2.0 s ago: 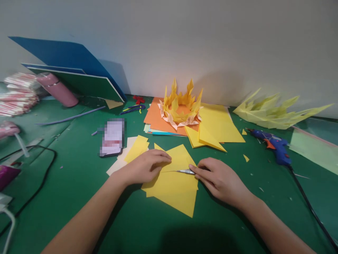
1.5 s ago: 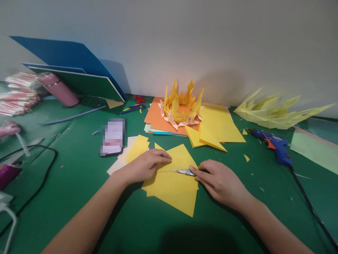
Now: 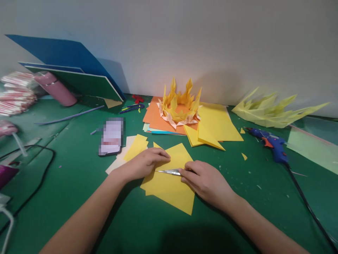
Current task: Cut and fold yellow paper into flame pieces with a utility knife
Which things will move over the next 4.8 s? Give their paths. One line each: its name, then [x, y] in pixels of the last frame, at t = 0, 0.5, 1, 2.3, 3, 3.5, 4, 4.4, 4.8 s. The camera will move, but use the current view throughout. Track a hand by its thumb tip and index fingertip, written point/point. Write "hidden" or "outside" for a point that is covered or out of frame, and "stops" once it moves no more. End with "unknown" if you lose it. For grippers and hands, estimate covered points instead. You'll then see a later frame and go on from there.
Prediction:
yellow and black utility knife: [181, 173] [189, 166] [204, 158] [217, 163] stops
yellow paper sheet: [173, 186] [175, 183] [177, 186] [177, 186] [173, 178] [175, 169] [181, 178] [177, 171] [169, 176]
yellow paper strip: hidden hidden [172, 172] [143, 140] [135, 148] stops
left hand: [162, 160]/[171, 163] [166, 165]/[172, 162] [166, 164]/[174, 162] [140, 144]/[146, 134] [170, 179]/[172, 163] [168, 162]/[167, 143] [171, 164]/[171, 149] [166, 151]/[158, 145] [167, 149]/[161, 153]
right hand: [182, 176]/[180, 173] [196, 171]/[189, 166] [193, 165]/[188, 159] [189, 171]/[180, 160] [179, 179]/[172, 168] [188, 171]/[180, 164] [185, 163]/[181, 153] [186, 160]/[177, 152] [173, 181]/[164, 166]

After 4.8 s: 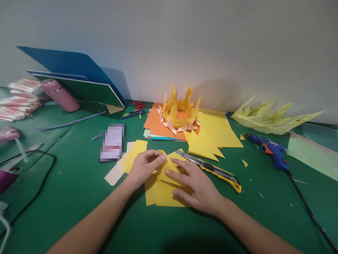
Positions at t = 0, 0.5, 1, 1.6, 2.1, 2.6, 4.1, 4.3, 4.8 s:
yellow paper sheet: [170, 183] [176, 189] [180, 177] [179, 180] [181, 181] [180, 183] [179, 189] [179, 192] [181, 194]
left hand: [168, 156]/[162, 160] [175, 168]/[168, 167] [176, 169]/[165, 157] [175, 174]/[165, 162] [175, 176]/[167, 166] [173, 180]/[166, 176] [173, 182]/[179, 177] [173, 183]/[179, 177] [172, 186]/[179, 179]
right hand: [174, 189]/[165, 173] [173, 174]/[182, 184] [178, 162]/[186, 169] [174, 163]/[174, 164] [179, 155]/[181, 164] [177, 158]/[183, 166] [178, 157]/[180, 164] stops

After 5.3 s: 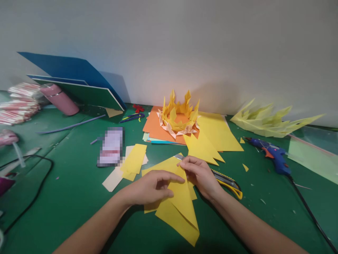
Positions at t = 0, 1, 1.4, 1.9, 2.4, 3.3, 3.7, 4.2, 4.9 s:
yellow paper sheet: [180, 202] [176, 192] [176, 183] [166, 174] [165, 171] [175, 166] [172, 182] [168, 187] [166, 184]
left hand: [172, 194]/[184, 183] [167, 184]/[177, 159] [169, 184]/[176, 155] unknown
right hand: [179, 163]/[182, 168] [173, 167]/[179, 173] [174, 169]/[184, 178] [175, 168]/[186, 177] [178, 166]/[187, 176] [182, 177]/[191, 167] [176, 192]/[168, 195] [174, 196]/[168, 197] [175, 199]/[165, 197]

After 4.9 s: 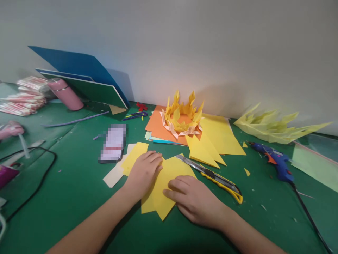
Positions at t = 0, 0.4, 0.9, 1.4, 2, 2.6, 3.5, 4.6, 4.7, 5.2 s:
yellow paper sheet: [166, 183] [167, 184] [166, 182] [165, 181] [169, 186] [169, 178] [172, 175] stops
left hand: [162, 163]/[164, 163] [164, 164]/[165, 162] [159, 180]/[163, 160] [155, 194]/[163, 168] [154, 183]/[165, 178] [163, 177]/[166, 182] [164, 180]/[168, 181] [162, 181]/[173, 181] stops
right hand: [174, 199]/[164, 195] [175, 204]/[166, 201] [175, 201]/[167, 199] [175, 201]/[167, 201] [181, 196]/[175, 199] [174, 180]/[175, 185] [175, 175]/[176, 172] [177, 177]/[173, 178] [178, 177]/[173, 179] [179, 187]/[173, 187]

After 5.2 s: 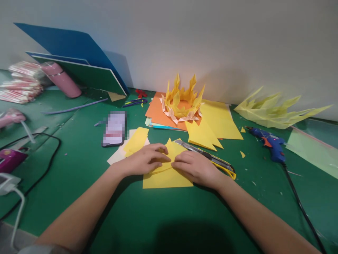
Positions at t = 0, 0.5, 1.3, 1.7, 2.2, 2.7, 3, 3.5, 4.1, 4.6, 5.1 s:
right hand: [177, 167]/[171, 168] [176, 169]/[169, 169] [182, 166]/[176, 170] [179, 168]/[172, 169] [179, 166]/[171, 166] [178, 167]/[170, 167] [179, 168]/[171, 167] [174, 173]/[164, 172] [167, 177]/[155, 176] [165, 177]/[150, 178] [190, 162]/[184, 168]

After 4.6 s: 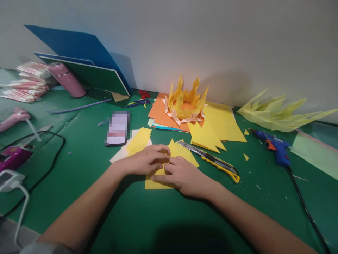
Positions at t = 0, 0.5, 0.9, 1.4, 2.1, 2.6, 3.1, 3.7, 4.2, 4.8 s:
yellow and black utility knife: [211, 159] [211, 159] [204, 154] [201, 157] [208, 161] [208, 163] [202, 166] [194, 169] [191, 170] [183, 176]
left hand: [161, 164]/[170, 166] [161, 166]/[173, 163] [161, 166]/[167, 164] [163, 164]/[166, 172] [165, 160]/[174, 164] [167, 160]/[174, 163] stops
right hand: [168, 178]/[153, 178] [193, 164]/[187, 170] [207, 162]/[200, 153] [207, 161]/[195, 155] [210, 164]/[194, 162] [212, 166]/[195, 164] [205, 170]/[188, 166] [197, 172]/[181, 169] [194, 173]/[177, 170] [187, 179]/[173, 177]

